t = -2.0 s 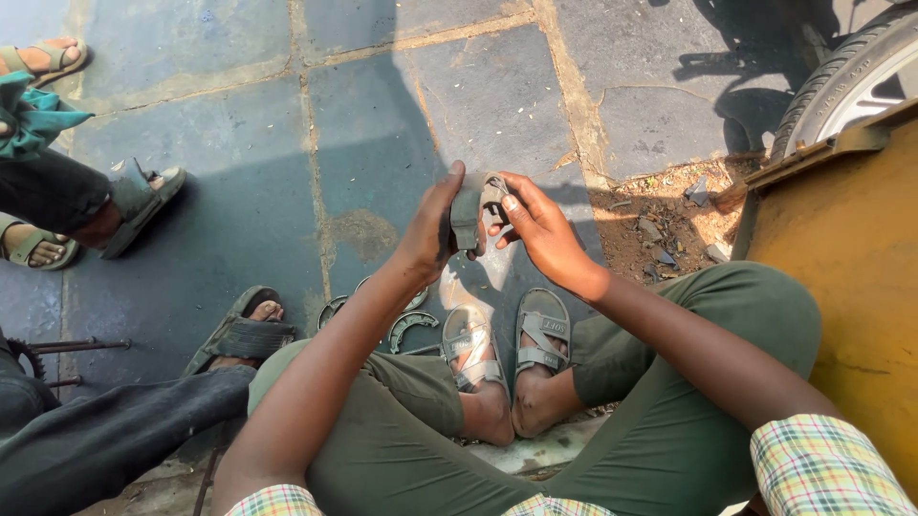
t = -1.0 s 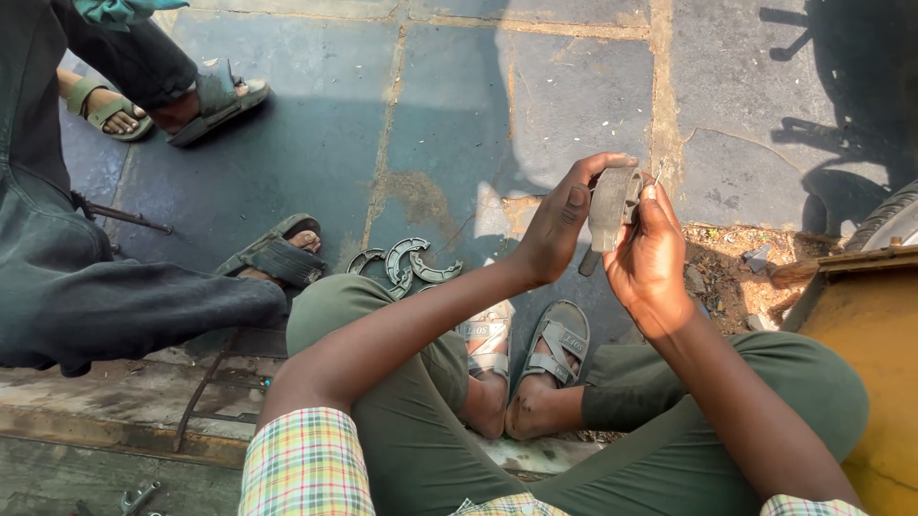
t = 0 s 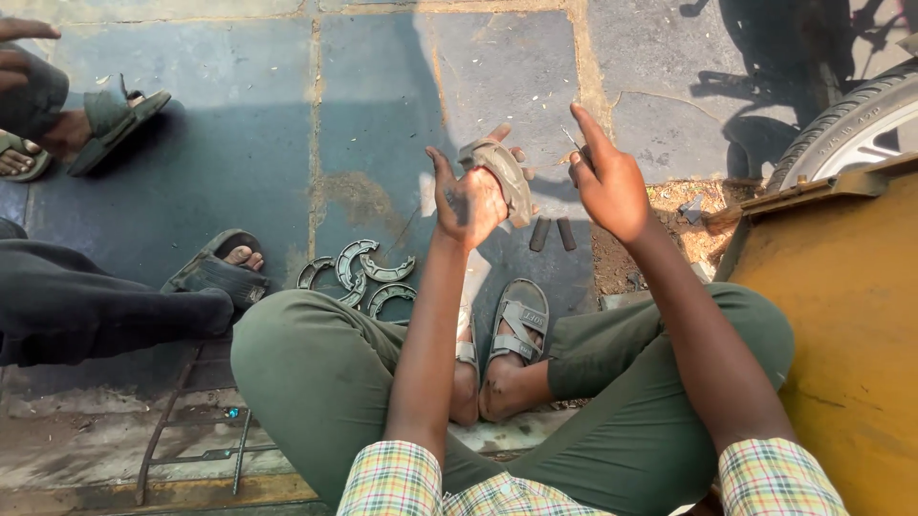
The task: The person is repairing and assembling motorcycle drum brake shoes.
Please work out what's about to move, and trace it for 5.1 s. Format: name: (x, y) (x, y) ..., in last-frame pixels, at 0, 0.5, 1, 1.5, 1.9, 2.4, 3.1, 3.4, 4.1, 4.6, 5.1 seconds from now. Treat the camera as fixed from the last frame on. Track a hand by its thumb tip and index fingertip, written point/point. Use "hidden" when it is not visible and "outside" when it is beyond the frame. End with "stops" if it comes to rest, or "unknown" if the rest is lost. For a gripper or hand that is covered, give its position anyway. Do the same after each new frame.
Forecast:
curved metal brake shoe: (503, 175) (497, 166) (510, 161) (527, 152) (539, 144) (522, 163) (519, 158) (517, 161) (511, 162) (514, 169) (525, 164)
thin metal pick: (572, 140) (581, 157) hidden hidden hidden (575, 169) (569, 176) (569, 164) (549, 194) (550, 210) (567, 169)
left hand: (419, 150)/(499, 130) (458, 149)/(513, 120) (489, 183)/(537, 141) (525, 173)/(550, 128) (549, 150)/(549, 127) (528, 149)/(535, 143) (524, 142)/(529, 148) (520, 142)/(530, 145) (515, 147)/(528, 152) (517, 151)/(527, 142) (519, 148)/(529, 157)
right hand: (575, 155)/(574, 112) (582, 161)/(571, 133) (555, 198)/(544, 180) (549, 203)/(552, 200) (562, 179)/(557, 170) (550, 168)/(549, 158) (540, 174)/(542, 172) (537, 166)/(546, 167) (537, 189)/(546, 192) (537, 200)/(548, 203) (545, 171)/(558, 180)

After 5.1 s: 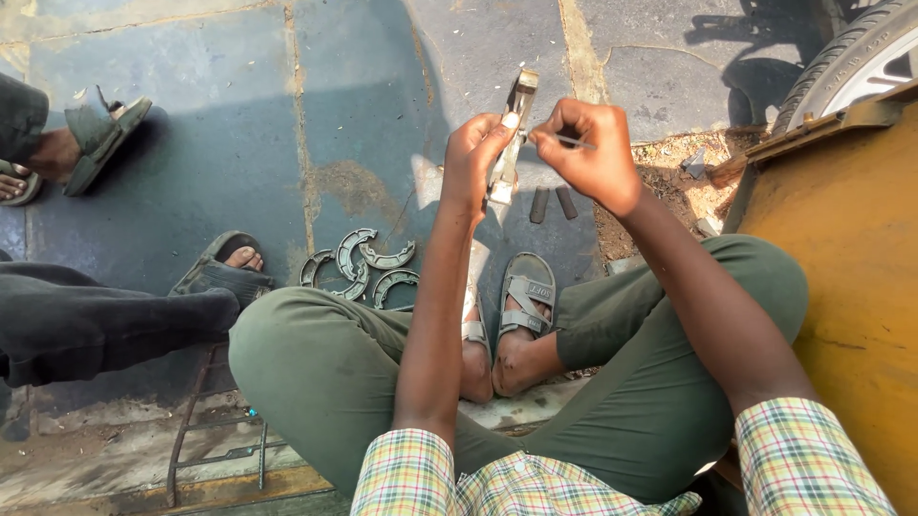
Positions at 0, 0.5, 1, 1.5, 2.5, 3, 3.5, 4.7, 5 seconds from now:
curved metal brake shoe: (512, 138) (503, 136) (508, 137) (500, 139) (473, 161) (470, 169) (482, 144) (469, 114) (474, 116)
thin metal pick: (556, 138) (557, 135) (557, 133) (557, 131) (522, 176) (504, 181) (513, 166) (509, 160) (508, 148)
left hand: (504, 121)/(516, 130) (496, 122)/(505, 140) (501, 124)/(509, 143) (495, 121)/(511, 144) (468, 128)/(486, 119) (470, 134)/(489, 123) (467, 115)/(485, 103) (464, 169)/(449, 65) (464, 174)/(456, 63)
right hand: (533, 143)/(548, 150) (525, 148)/(537, 146) (526, 148)/(529, 138) (528, 139)/(529, 133) (502, 176)/(498, 166) (501, 184)/(498, 174) (502, 166)/(509, 157) (505, 171)/(498, 164) (510, 181)/(526, 184)

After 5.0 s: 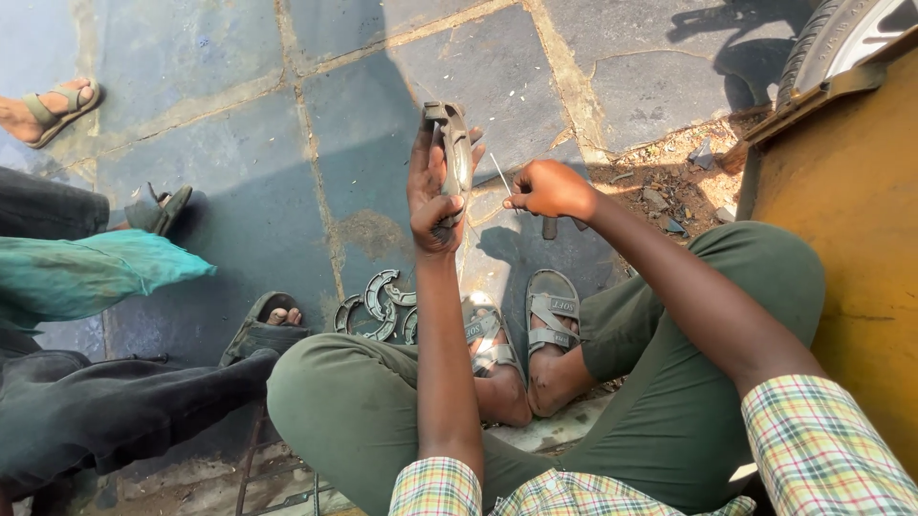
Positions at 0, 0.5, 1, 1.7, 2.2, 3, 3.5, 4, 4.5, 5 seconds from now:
curved metal brake shoe: (456, 155) (453, 155) (461, 159) (432, 150) (432, 141) (425, 147) (432, 148) (450, 153) stops
thin metal pick: (502, 175) (482, 226) stops
dark sandpaper strip: (579, 224) (579, 224) (579, 224) (567, 202) (558, 146) (373, 165) (363, 186) (411, 174) (436, 172) (442, 172)
left hand: (454, 207)/(434, 111) (450, 204)/(430, 107) (457, 206)/(441, 110) (429, 191)/(408, 112) (427, 189)/(407, 106) (428, 204)/(403, 101) (433, 212)/(414, 101) (447, 203)/(436, 106) (451, 195)/(437, 110) (442, 196)/(437, 121)
right hand: (508, 204)/(524, 205) (542, 171)/(568, 173) (548, 193)/(556, 189) (568, 222)/(584, 211) (550, 170)/(556, 170) (489, 167)/(447, 156) (483, 176)/(449, 166) (497, 167)/(458, 162) (492, 176)/(460, 165) (487, 181)/(455, 167)

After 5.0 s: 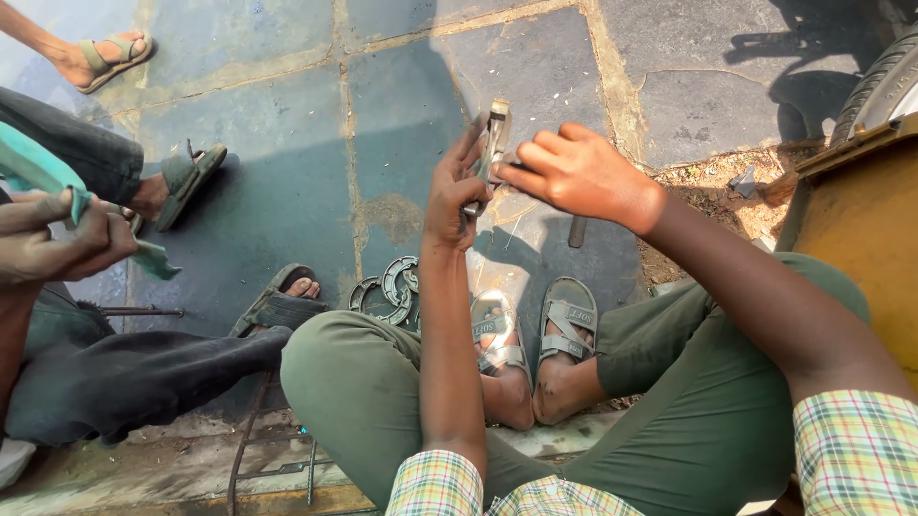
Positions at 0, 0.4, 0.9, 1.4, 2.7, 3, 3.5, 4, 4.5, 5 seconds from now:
dark sandpaper strip: (502, 168) (507, 161) (507, 148) (494, 152) (512, 151) (503, 150) (501, 144) (501, 164) (504, 159) (507, 135)
left hand: (478, 193)/(483, 116) (482, 187)/(486, 112) (485, 184)/(485, 107) (476, 183)/(472, 112) (476, 185)/(486, 100) (473, 182)/(478, 100) (469, 180)/(473, 101) (473, 183)/(467, 96) (478, 182)/(472, 100) (480, 179)/(470, 109)
right hand: (527, 183)/(497, 165) (520, 180)/(503, 162) (520, 167)/(504, 147) (506, 168)/(495, 150) (521, 171)/(514, 155) (528, 171)/(512, 150) (524, 166)/(507, 148) (525, 175)/(502, 157) (529, 168)/(503, 155) (530, 169)/(507, 152)

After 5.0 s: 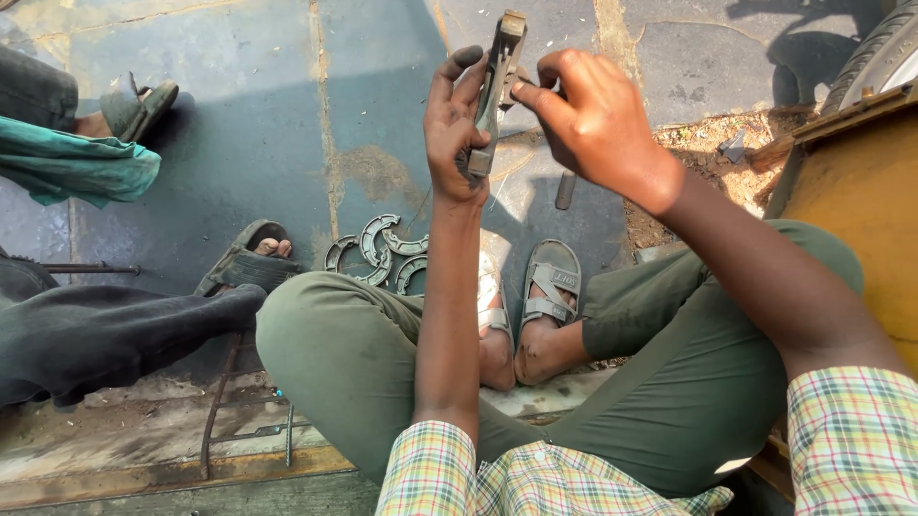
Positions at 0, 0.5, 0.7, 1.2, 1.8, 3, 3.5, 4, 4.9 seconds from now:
curved metal brake shoe: (495, 95) (490, 95) (489, 99) (491, 102) (492, 102) (500, 101) (502, 94) (503, 101) (487, 114)
dark sandpaper strip: (514, 87) (502, 125) (538, 94) (541, 83) (514, 88) (514, 98) (520, 79) (521, 91) (502, 131)
left hand: (480, 137)/(472, 56) (471, 136)/(465, 59) (471, 141)/(465, 56) (473, 145)/(468, 57) (474, 144)/(471, 57) (480, 138)/(480, 68) (483, 139)/(482, 57) (482, 143)/(484, 67) (467, 155)/(460, 79)
right hand: (536, 128)/(514, 107) (516, 138)/(508, 121) (537, 110)/(532, 97) (535, 104)/(538, 70) (534, 110)/(522, 91) (541, 117)/(516, 98) (546, 92)/(525, 79) (543, 119)/(516, 101) (523, 128)/(506, 111)

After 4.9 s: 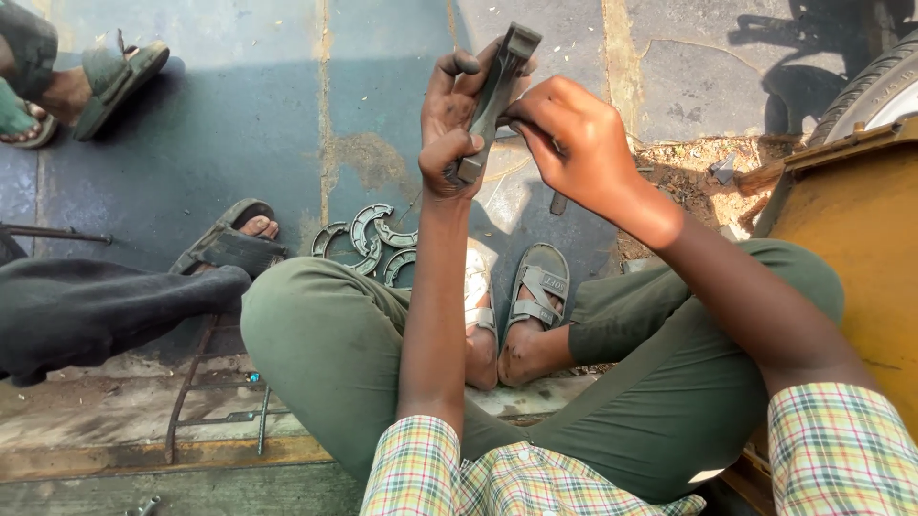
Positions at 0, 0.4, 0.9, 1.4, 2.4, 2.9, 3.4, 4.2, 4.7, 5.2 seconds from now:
curved metal brake shoe: (495, 102) (493, 99) (496, 108) (498, 93) (497, 98) (496, 98) (522, 89) (515, 86) (518, 83) (522, 101)
dark sandpaper strip: (508, 120) (514, 89) (509, 129) (516, 107) (508, 123) (505, 129) (528, 113) (525, 114) (532, 102) (539, 89)
left hand: (470, 142)/(470, 64) (472, 140)/(472, 65) (466, 132)/(474, 68) (468, 127)/(473, 71) (474, 133)/(469, 79) (476, 132)/(469, 67) (511, 125)/(508, 71) (504, 137)/(492, 64) (511, 133)/(503, 82) (509, 142)/(500, 79)
right hand: (529, 120)/(514, 100) (537, 123)/(521, 97) (530, 139)/(514, 114) (530, 140)/(512, 113) (526, 135)/(505, 114) (514, 135)/(506, 130) (519, 124)/(518, 128) (518, 116)/(513, 135) (525, 108)/(524, 112) (533, 96)/(538, 113)

